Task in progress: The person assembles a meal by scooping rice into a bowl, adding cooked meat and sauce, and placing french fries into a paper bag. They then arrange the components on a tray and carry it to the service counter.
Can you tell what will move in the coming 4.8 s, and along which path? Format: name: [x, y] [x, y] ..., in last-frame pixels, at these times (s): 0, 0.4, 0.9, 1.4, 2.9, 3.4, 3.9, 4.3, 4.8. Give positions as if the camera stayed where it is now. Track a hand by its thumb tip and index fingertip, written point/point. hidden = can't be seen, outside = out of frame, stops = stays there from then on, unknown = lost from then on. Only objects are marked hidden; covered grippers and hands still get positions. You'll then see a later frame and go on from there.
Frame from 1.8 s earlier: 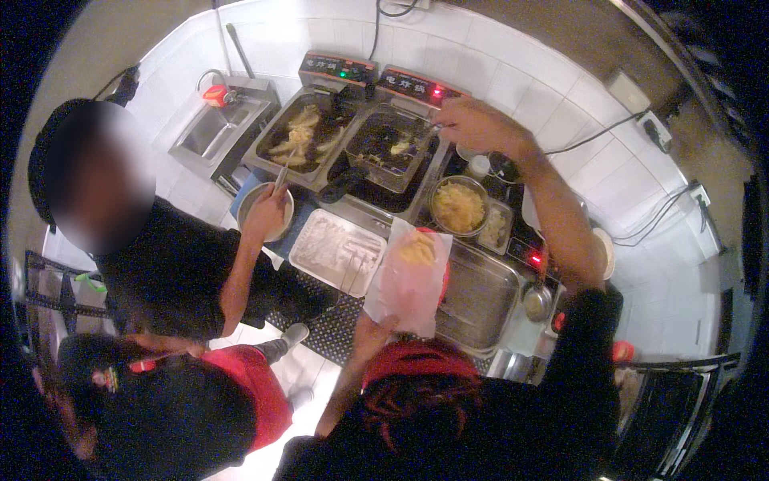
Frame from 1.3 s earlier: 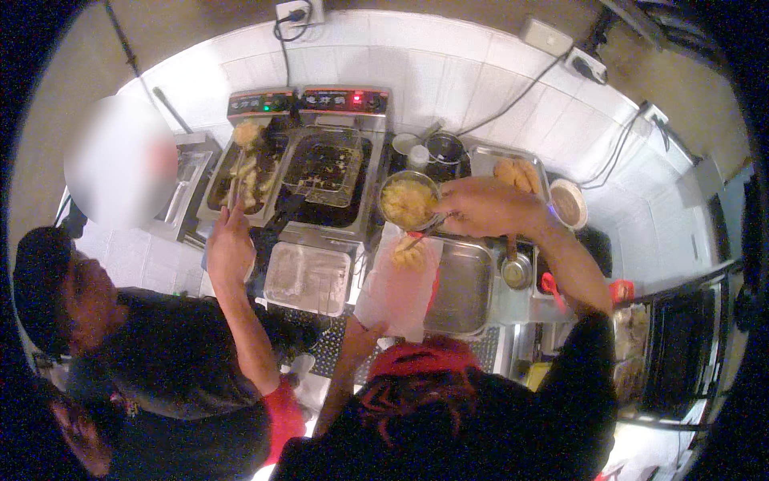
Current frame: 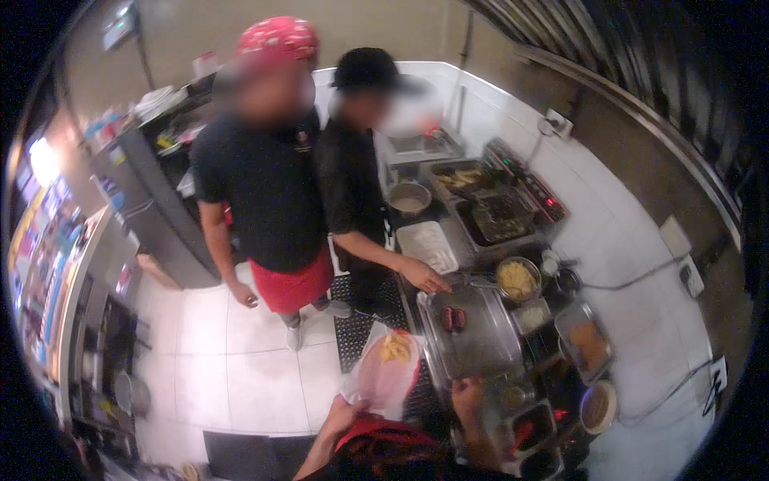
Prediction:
red paper-lined basket with fries: [384, 367] [280, 406] [178, 454] outside outside hidden hidden hidden hidden
left hand: [369, 402]/[369, 391] [289, 435]/[290, 425] [199, 467]/[197, 463] outside [242, 460]/[244, 458] [266, 440]/[265, 439] [306, 394]/[304, 396] [328, 354]/[327, 356] [346, 360]/[347, 357]
right hand: [454, 383]/[465, 378] [439, 372]/[449, 364] [227, 405]/[219, 393] [203, 425]/[200, 421] [317, 422]/[319, 421] [372, 427]/[375, 426] [390, 437]/[387, 441] [388, 428]/[384, 432] [394, 428]/[390, 432]

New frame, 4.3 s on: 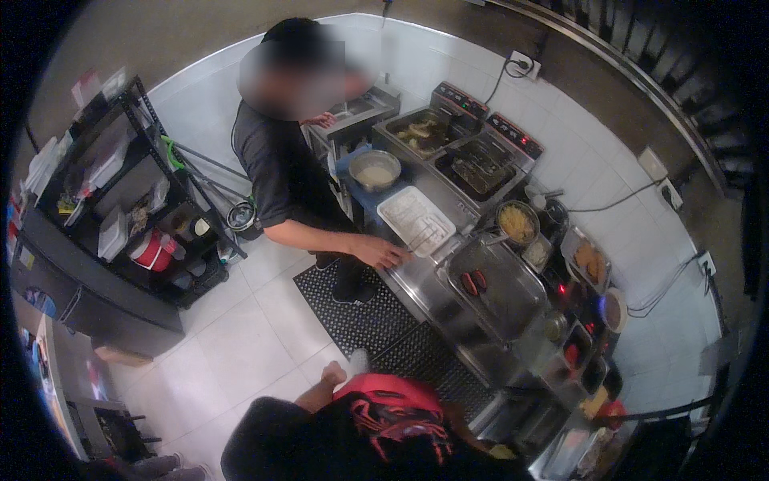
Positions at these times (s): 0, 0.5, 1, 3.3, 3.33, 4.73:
red and black kitchen scissors: [477, 286] [477, 286] [477, 286] [465, 288] [470, 282] [551, 212]
left hand: [340, 369]/[339, 372] [361, 366]/[359, 362] [400, 387]/[399, 385] [398, 406]/[393, 406] [398, 404]/[393, 404] [393, 357]/[393, 364]
right hand: [440, 406]/[439, 411] [445, 403]/[442, 408] [477, 434]/[473, 437] [465, 281]/[470, 284] [475, 279]/[479, 283] [574, 286]/[568, 295]

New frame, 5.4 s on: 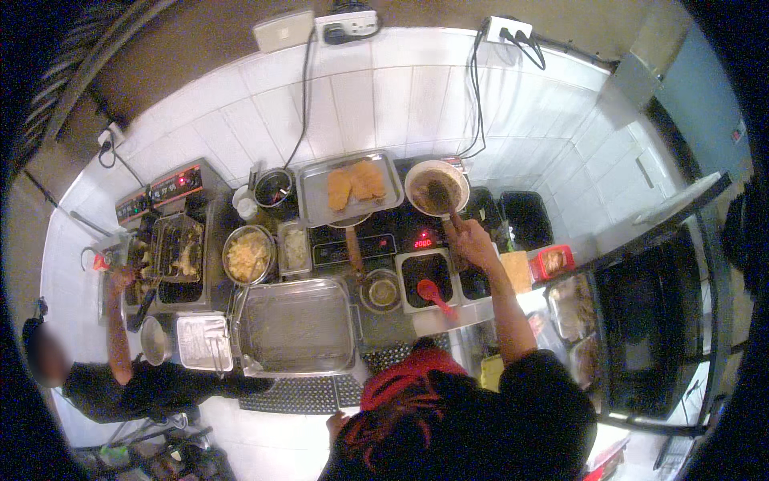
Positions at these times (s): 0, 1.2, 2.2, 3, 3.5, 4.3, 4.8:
wooden spatula: [445, 202] [455, 189] [450, 195] [453, 190] [474, 191] [469, 197] [435, 225]
white frying pan with wooden handle: [436, 189] [436, 189] [435, 190] [435, 188] [449, 189] [437, 193] [413, 205]
cooked meat slices: [430, 191] [430, 191] [432, 193] [431, 189] [451, 191] [436, 197] [404, 210]
left hand: [344, 405]/[349, 408] [382, 396]/[389, 401] [458, 246]/[447, 245] [452, 238]/[451, 244] [455, 248]/[452, 254] [446, 259]/[442, 264] [424, 282]/[417, 281]
right hand: [458, 234]/[458, 226] [459, 223]/[459, 214] [456, 230]/[453, 213] [461, 206]/[457, 198] [484, 222]/[477, 204] [468, 236]/[467, 214] [480, 249]/[475, 235]

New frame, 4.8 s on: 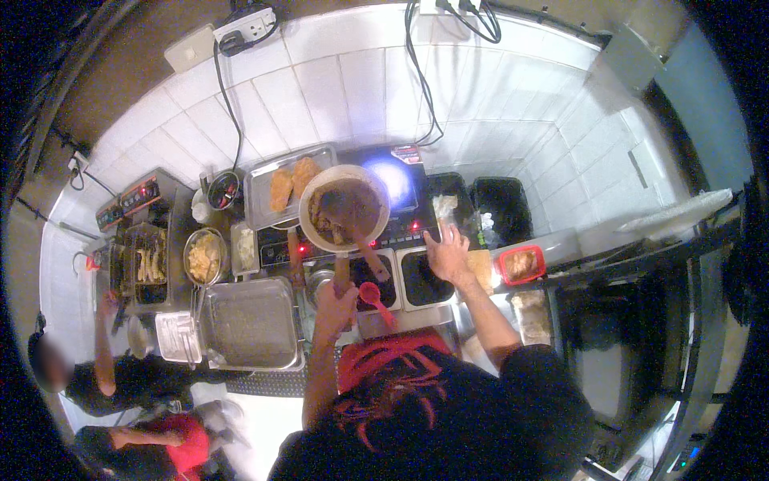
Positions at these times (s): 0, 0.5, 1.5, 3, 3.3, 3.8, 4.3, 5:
wooden spatula: [357, 236] [310, 245] hidden hidden hidden hidden hidden hidden
white frying pan with wooden handle: [344, 209] [298, 232] [211, 312] [224, 353] [239, 341] [290, 356] [441, 446] outside
steel serving tongs: hidden hidden hidden [297, 292] [318, 320] [364, 376] outside outside
cooked meat slices: [330, 216] [288, 243] [208, 319] [221, 362] [234, 346] [280, 353] [437, 441] outside
left hand: [357, 290]/[351, 288] [335, 307]/[333, 309] [267, 363]/[267, 360] [301, 406]/[301, 405] [292, 404]/[292, 405] [286, 409]/[282, 408] [375, 461]/[376, 459] outside
right hand: [432, 249]/[427, 233] [342, 267]/[347, 283] [244, 200]/[252, 188] [307, 300]/[306, 283] [333, 335]/[331, 320] [371, 405]/[383, 393] outside outside

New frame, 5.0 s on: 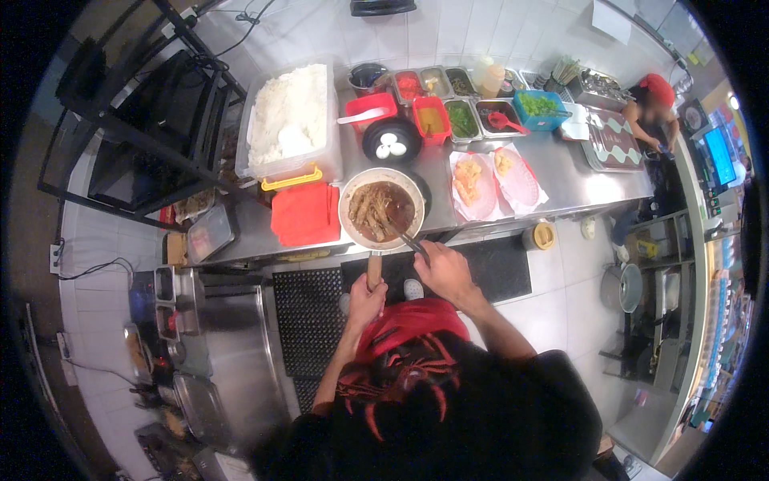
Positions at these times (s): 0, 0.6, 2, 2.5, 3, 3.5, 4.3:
white frying pan with wooden handle: [381, 209] [366, 217] [353, 222] [365, 211] [352, 221] [341, 233] [362, 212]
steel serving tongs: [408, 239] [419, 197] [416, 210] [367, 232] [391, 220] [413, 220] [368, 226]
cooked meat slices: [374, 214] [358, 219] [339, 220] [349, 210] [373, 206] [402, 198] [406, 199]
left hand: [385, 284]/[382, 283] [372, 290]/[368, 288] [362, 293]/[359, 292] [373, 286]/[369, 285] [363, 294]/[360, 292] [357, 304]/[353, 302] [371, 283]/[368, 286]
right hand: [420, 256]/[426, 246] [436, 217]/[440, 207] [430, 227]/[434, 219] [381, 247]/[387, 239] [406, 237]/[411, 230] [422, 234]/[428, 226] [374, 240]/[378, 233]

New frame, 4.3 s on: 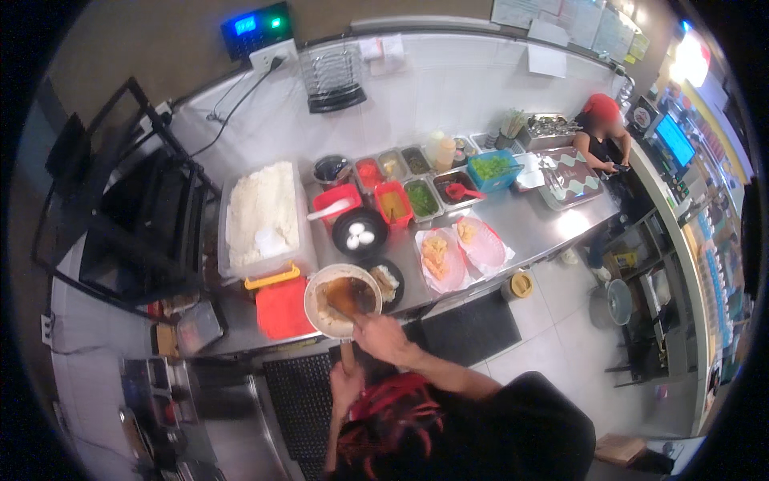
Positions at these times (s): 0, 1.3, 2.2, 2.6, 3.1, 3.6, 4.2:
white frying pan with wooden handle: [342, 301] [338, 304] [291, 329] [272, 326] [323, 296] [345, 275] [336, 286]
steel serving tongs: [350, 314] [399, 304] [343, 282] [348, 279] [435, 264] [446, 258] [446, 261]
left hand: [361, 364]/[359, 367] [355, 369]/[352, 368] [329, 385]/[328, 386] [295, 385]/[299, 392] [339, 359]/[339, 370] [354, 337]/[350, 348] [346, 346]/[335, 353]
right hand: [358, 326]/[360, 319] [414, 313]/[416, 307] [375, 296]/[374, 295] [377, 296]/[373, 297] [456, 289]/[450, 282] [469, 283]/[464, 276] [468, 284]/[462, 278]

